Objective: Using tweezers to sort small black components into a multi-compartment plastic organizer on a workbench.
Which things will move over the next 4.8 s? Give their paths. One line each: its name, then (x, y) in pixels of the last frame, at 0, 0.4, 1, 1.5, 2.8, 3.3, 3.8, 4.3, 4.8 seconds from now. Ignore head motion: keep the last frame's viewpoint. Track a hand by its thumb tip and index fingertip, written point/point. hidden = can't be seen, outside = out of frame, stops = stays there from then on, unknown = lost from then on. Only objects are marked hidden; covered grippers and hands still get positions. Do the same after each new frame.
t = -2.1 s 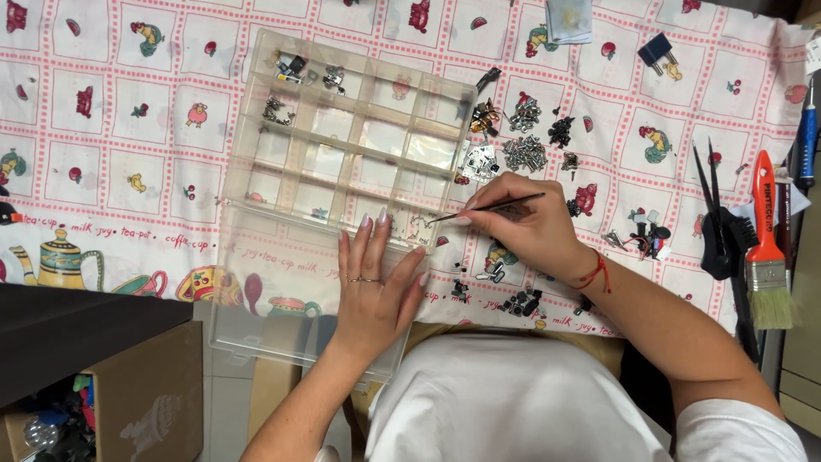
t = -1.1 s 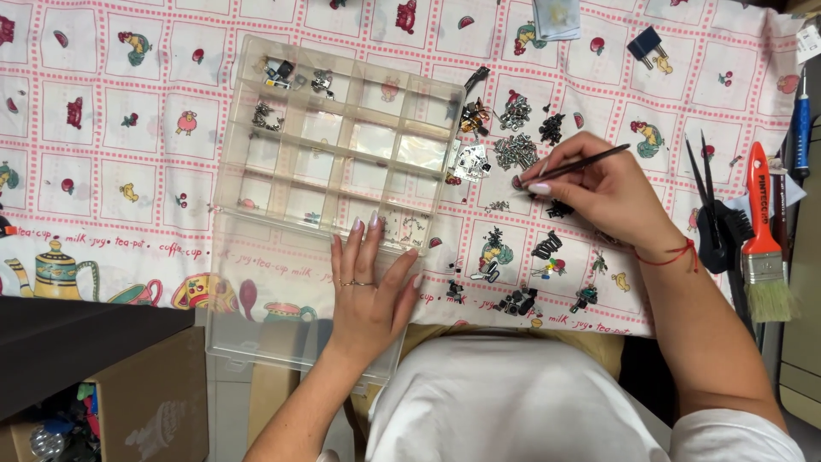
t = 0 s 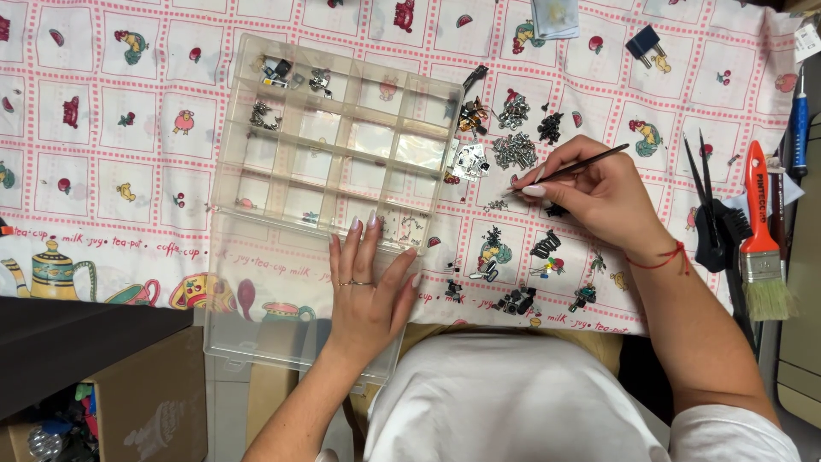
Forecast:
black tweezers: (567, 171) (484, 194) (520, 170) (550, 173) (550, 177) (557, 175) (560, 173) (566, 168) (491, 185)
right hand: (534, 192)/(540, 176) (458, 216)/(460, 199) (485, 191)/(493, 173) (527, 193)/(525, 179) (529, 196)/(528, 181) (534, 197)/(535, 181) (537, 197)/(538, 181) (537, 195)/(541, 176) (464, 219)/(464, 196)

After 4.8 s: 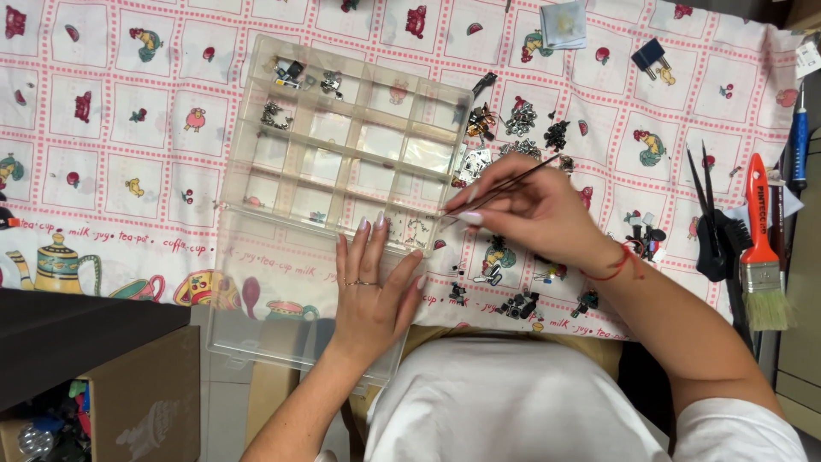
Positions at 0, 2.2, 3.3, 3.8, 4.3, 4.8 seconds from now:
black tweezers: (500, 189) (562, 182) (472, 212) (553, 165) (560, 178) (556, 183)
right hand: (472, 221)/(473, 198) (537, 197)/(540, 186) (457, 219)/(448, 214) (519, 182)/(534, 160) (545, 194)/(539, 183) (535, 197)/(530, 192)

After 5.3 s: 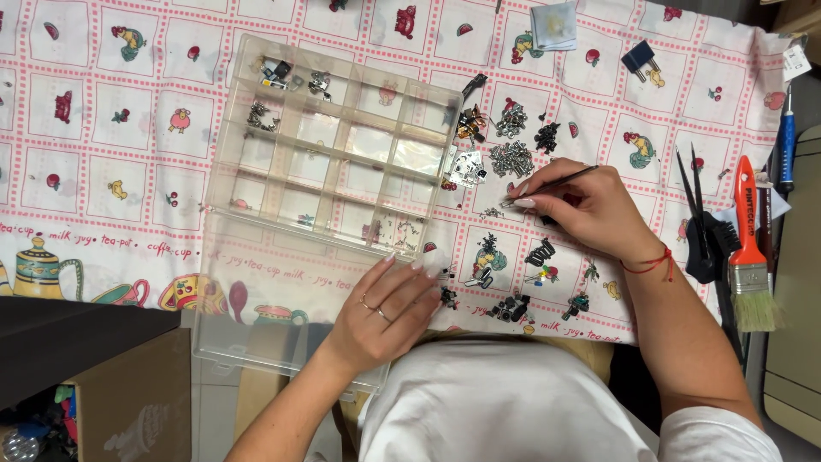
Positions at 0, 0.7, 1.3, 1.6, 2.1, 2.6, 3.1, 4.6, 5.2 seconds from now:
black tweezers: (549, 187) (511, 207) (469, 228) (474, 231) (506, 212) (582, 171) (566, 190) (480, 208) (476, 199)
right hand: (523, 202)/(523, 193) (479, 221)/(483, 211) (440, 239)/(445, 231) (441, 244)/(446, 234) (470, 227)/(478, 214) (551, 190)/(560, 171) (540, 205)/(540, 195) (456, 227)/(452, 222) (450, 215)/(447, 204)

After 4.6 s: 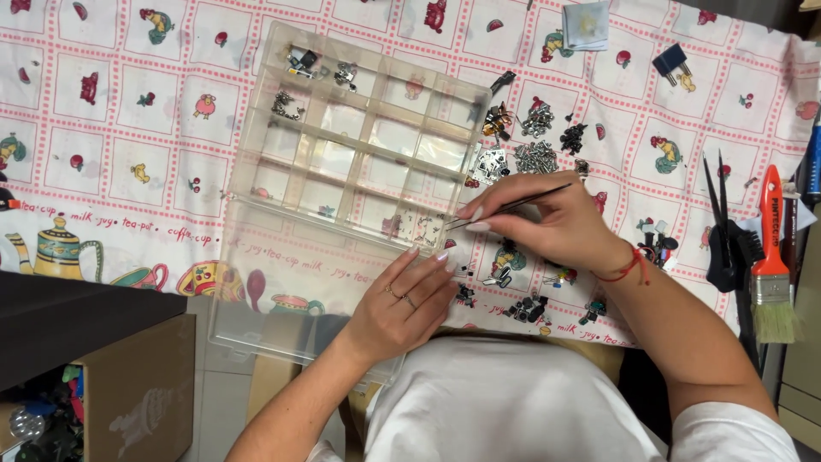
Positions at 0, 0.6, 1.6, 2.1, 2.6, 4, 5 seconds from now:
black tweezers: (509, 205) (504, 196) (583, 195) (582, 197) (595, 189) (479, 211) (598, 193)
right hand: (483, 224)/(481, 218) (477, 211)/(475, 200) (554, 211)/(555, 202) (554, 210)/(552, 204) (557, 206)/(562, 197) (458, 222)/(456, 219) (571, 204)/(571, 195)

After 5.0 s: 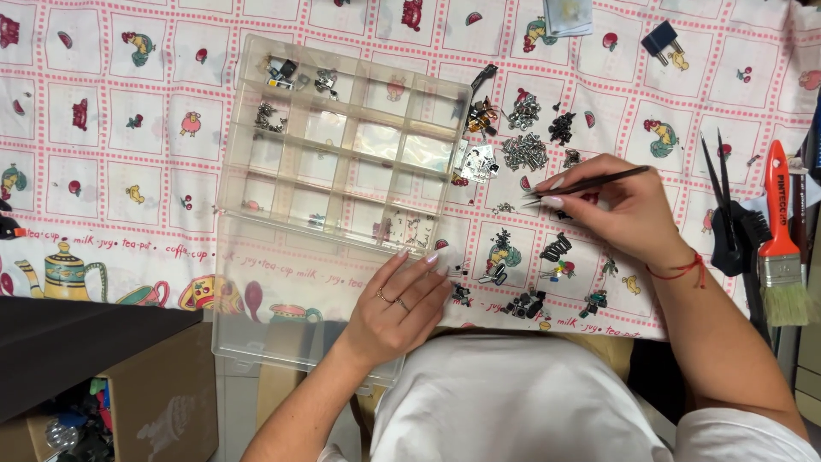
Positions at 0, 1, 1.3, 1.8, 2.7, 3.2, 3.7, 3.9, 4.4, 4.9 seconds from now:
black tweezers: (586, 185) (579, 188) (532, 192) (463, 218) (499, 205) (604, 171) (574, 190) (570, 194) (570, 191) (578, 189)
right hand: (559, 198)/(559, 188) (541, 207)/(547, 191) (501, 213)/(503, 196) (440, 236)/(437, 224) (477, 220)/(472, 206) (565, 187)/(569, 170) (546, 205)/(546, 195) (547, 205)/(544, 196) (546, 206)/(545, 195) (550, 207)/(553, 191)

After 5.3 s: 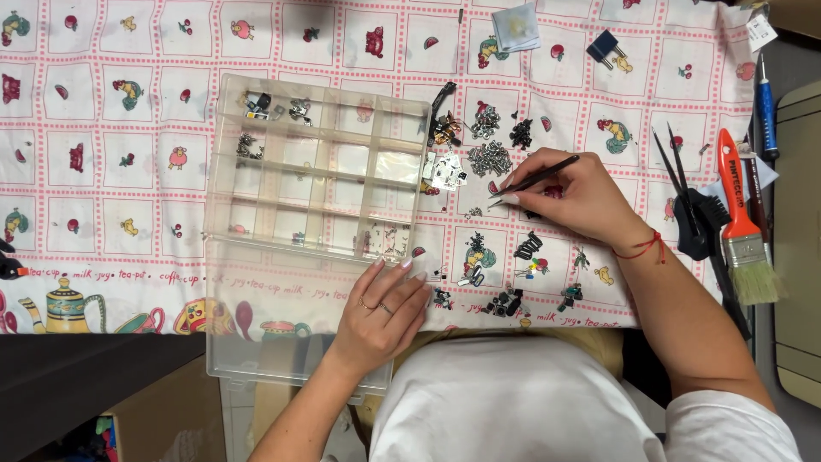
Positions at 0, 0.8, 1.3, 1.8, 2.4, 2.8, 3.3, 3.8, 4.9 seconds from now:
black tweezers: (534, 180) (534, 181) (515, 198) (451, 222) (474, 199) (527, 171) (538, 160) (532, 171) (523, 182)
right hand: (512, 200)/(511, 184) (513, 196)/(514, 184) (486, 215)/(490, 197) (431, 243)/(427, 227) (453, 216)/(451, 198) (505, 190)/(504, 171) (519, 174)/(517, 160) (512, 189)/(514, 177) (516, 194)/(509, 186)

